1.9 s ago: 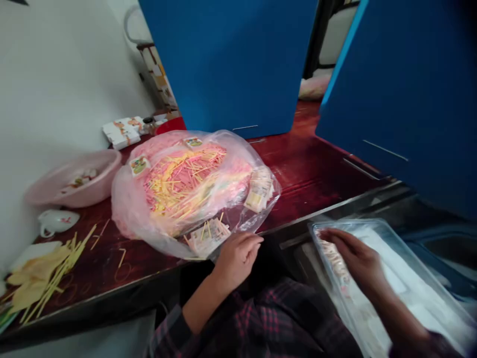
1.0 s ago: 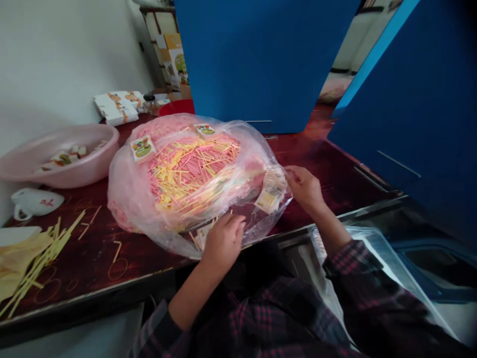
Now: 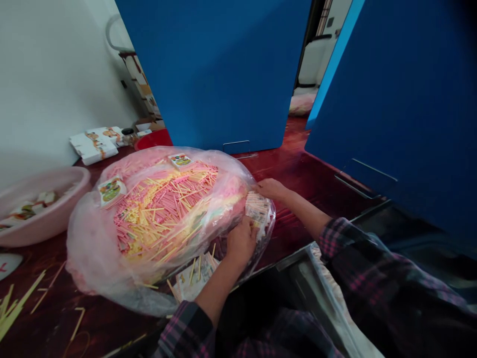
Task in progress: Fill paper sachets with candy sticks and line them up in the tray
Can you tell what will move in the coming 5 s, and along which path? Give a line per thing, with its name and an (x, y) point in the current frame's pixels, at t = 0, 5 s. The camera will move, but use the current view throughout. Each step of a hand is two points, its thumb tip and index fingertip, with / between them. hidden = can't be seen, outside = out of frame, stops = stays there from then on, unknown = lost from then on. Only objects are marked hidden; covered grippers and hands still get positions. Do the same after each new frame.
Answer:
left hand: (253, 229)/(252, 225) (325, 270)/(320, 259)

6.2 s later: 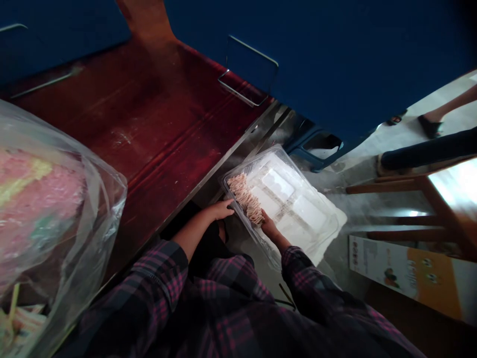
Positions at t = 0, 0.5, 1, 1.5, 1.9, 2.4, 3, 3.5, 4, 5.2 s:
left hand: (232, 212)/(233, 200) (230, 220)/(236, 209) (229, 221)/(237, 210) (232, 222)/(233, 216) (228, 221)/(236, 213) outside/(121, 344) outside outside/(19, 356) outside/(17, 356) outside
right hand: (259, 221)/(257, 208) (261, 213)/(259, 204) (258, 200)/(257, 197) (251, 196)/(250, 196) (257, 191)/(256, 192) (122, 271)/(109, 262) (28, 339)/(30, 341) unknown

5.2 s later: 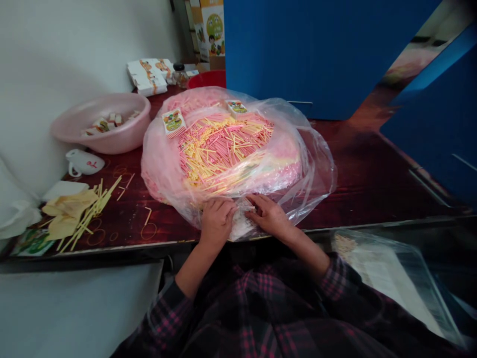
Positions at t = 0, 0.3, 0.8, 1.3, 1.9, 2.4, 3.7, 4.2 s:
single printed paper sachet: (241, 219) (241, 215) (233, 205) (229, 182) (236, 190) (220, 182) (205, 182) (203, 171)
left hand: (234, 205)/(236, 209) (231, 203)/(233, 209) (228, 194)/(230, 189) (223, 179)/(229, 182) (232, 184)/(235, 188) (215, 180)/(220, 181) (200, 174)/(201, 178) (204, 162)/(202, 169)
right hand: (247, 212)/(243, 197) (256, 203)/(251, 192) (234, 187)/(245, 199) (254, 154)/(242, 153) (268, 155)/(257, 156) (214, 143)/(222, 141) (215, 136)/(217, 141) (213, 116)/(214, 126)

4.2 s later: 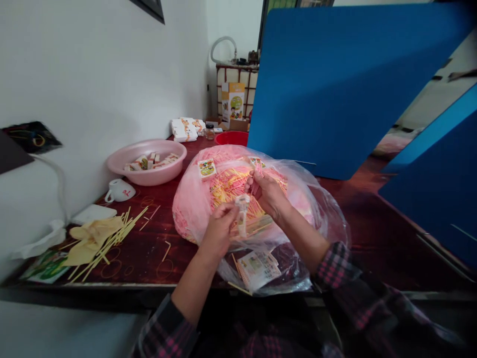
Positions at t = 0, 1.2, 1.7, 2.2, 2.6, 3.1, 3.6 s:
single printed paper sachet: (241, 215) (267, 243) (277, 262) (285, 259) (290, 258) (291, 261) (296, 265)
small bunch of pink candy sticks: (253, 183) (306, 220) (295, 256) (346, 235) (325, 238) (325, 240) (322, 245)
left hand: (241, 207)/(236, 211) (263, 234)/(259, 234) (277, 248)/(276, 250) (285, 251)/(276, 251) (292, 251)/(283, 250) (292, 250)/(283, 252) (296, 252)/(288, 254)
right hand: (251, 172)/(249, 178) (299, 220)/(291, 227) (283, 256)/(286, 261) (345, 219)/(322, 229) (323, 225)/(304, 235) (318, 228)/(299, 237) (310, 233)/(294, 241)

